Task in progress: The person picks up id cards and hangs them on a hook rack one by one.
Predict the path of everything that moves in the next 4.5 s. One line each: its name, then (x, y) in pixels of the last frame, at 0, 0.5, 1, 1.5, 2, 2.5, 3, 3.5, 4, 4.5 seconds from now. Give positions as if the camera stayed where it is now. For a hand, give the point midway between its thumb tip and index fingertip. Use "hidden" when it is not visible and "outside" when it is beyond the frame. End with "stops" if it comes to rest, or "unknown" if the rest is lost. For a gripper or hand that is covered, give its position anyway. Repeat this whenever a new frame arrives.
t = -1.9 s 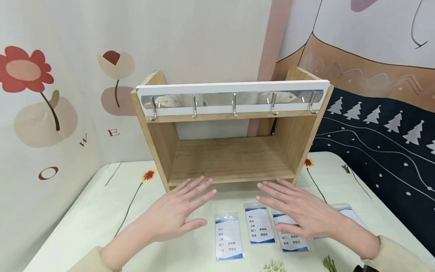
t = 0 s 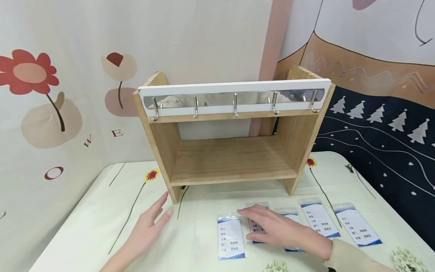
blue and white ID card in clear sleeve: (231, 236) (231, 236) (231, 236) (231, 236) (231, 236) (230, 236) (229, 234) (228, 227) (226, 212) (219, 192)
left hand: (164, 200) (163, 199) (168, 193) stops
right hand: (236, 225) (229, 221) (228, 219) (227, 218) (227, 221) (226, 220) (224, 216) (224, 207) (224, 198) (219, 178)

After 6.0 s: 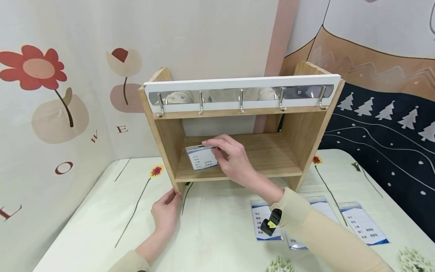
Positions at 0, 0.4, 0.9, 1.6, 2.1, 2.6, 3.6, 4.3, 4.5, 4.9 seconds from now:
blue and white ID card in clear sleeve: (202, 157) (196, 151) (192, 142) (173, 141) (163, 137) (160, 134) (163, 138) (167, 134) stops
right hand: (201, 147) (196, 140) (191, 130) (173, 129) (164, 124) (162, 119) (166, 117) (182, 132) (195, 146) (217, 170)

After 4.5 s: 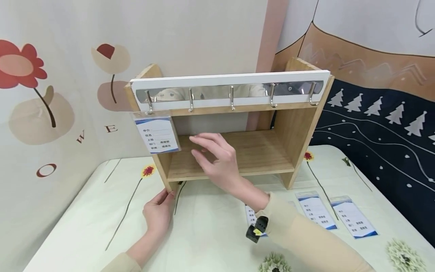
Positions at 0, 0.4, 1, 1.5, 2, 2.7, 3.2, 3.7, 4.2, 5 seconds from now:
right hand: (186, 145) (209, 169) (238, 183) (252, 194) (256, 196) (254, 202) (253, 202) (253, 203) (252, 203) (250, 196)

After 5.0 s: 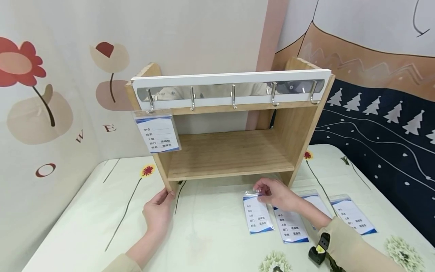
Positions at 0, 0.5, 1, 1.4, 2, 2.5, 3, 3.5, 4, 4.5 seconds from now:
blue and white ID card in clear sleeve: (258, 212) (255, 209) (250, 207) (246, 203) (245, 196) (240, 185) (233, 175) (229, 160) (224, 150) (211, 145)
right hand: (250, 195) (248, 191) (246, 190) (244, 189) (243, 183) (241, 171) (234, 162) (228, 148) (225, 135) (211, 128)

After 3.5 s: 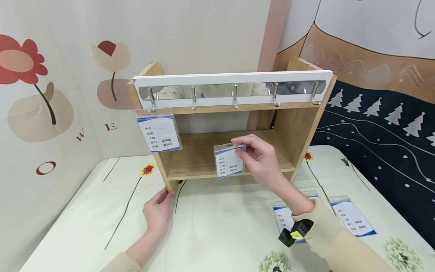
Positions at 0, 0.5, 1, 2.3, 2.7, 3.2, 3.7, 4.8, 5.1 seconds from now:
blue and white ID card in clear sleeve: (229, 160) (225, 149) (211, 145) (195, 135) (195, 137) (195, 133) stops
right hand: (229, 148) (226, 135) (212, 127) (193, 109) (194, 110) (197, 118) (219, 151) (270, 191) (280, 194)

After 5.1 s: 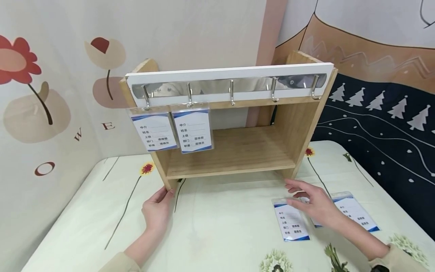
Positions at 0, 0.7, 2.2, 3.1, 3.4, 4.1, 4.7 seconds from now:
blue and white ID card in clear sleeve: (291, 220) (291, 220) (291, 220) (288, 219) (289, 220) (284, 216) (279, 212)
right hand: (280, 192) (283, 200) (281, 204) (281, 205) (279, 204) (278, 198) (275, 193)

